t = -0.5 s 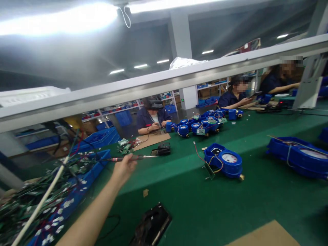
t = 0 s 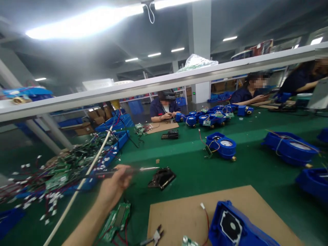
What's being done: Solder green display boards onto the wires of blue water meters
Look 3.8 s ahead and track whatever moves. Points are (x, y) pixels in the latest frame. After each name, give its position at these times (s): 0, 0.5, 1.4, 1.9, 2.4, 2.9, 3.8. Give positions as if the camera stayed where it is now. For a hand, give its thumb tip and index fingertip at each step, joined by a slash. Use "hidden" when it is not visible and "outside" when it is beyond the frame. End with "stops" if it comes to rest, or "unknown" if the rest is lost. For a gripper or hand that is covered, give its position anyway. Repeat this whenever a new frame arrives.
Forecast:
soldering iron with black and red handle: (120, 173) (136, 180) (148, 185) stops
green display board: (189, 243) outside outside outside outside outside outside
left hand: (126, 167)/(127, 170) (148, 174)/(146, 176) outside/(184, 233) outside/(184, 228) outside/(184, 233) outside/(183, 234) outside/(183, 238)

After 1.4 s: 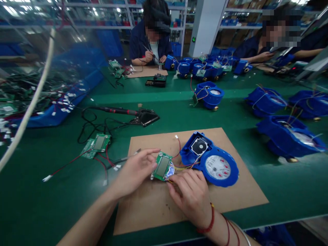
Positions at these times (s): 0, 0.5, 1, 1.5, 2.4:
right hand: (171, 183)/(170, 180) (171, 180)/(170, 180) (171, 179)/(168, 180) (173, 178)/(170, 184) (181, 173)/(178, 164)

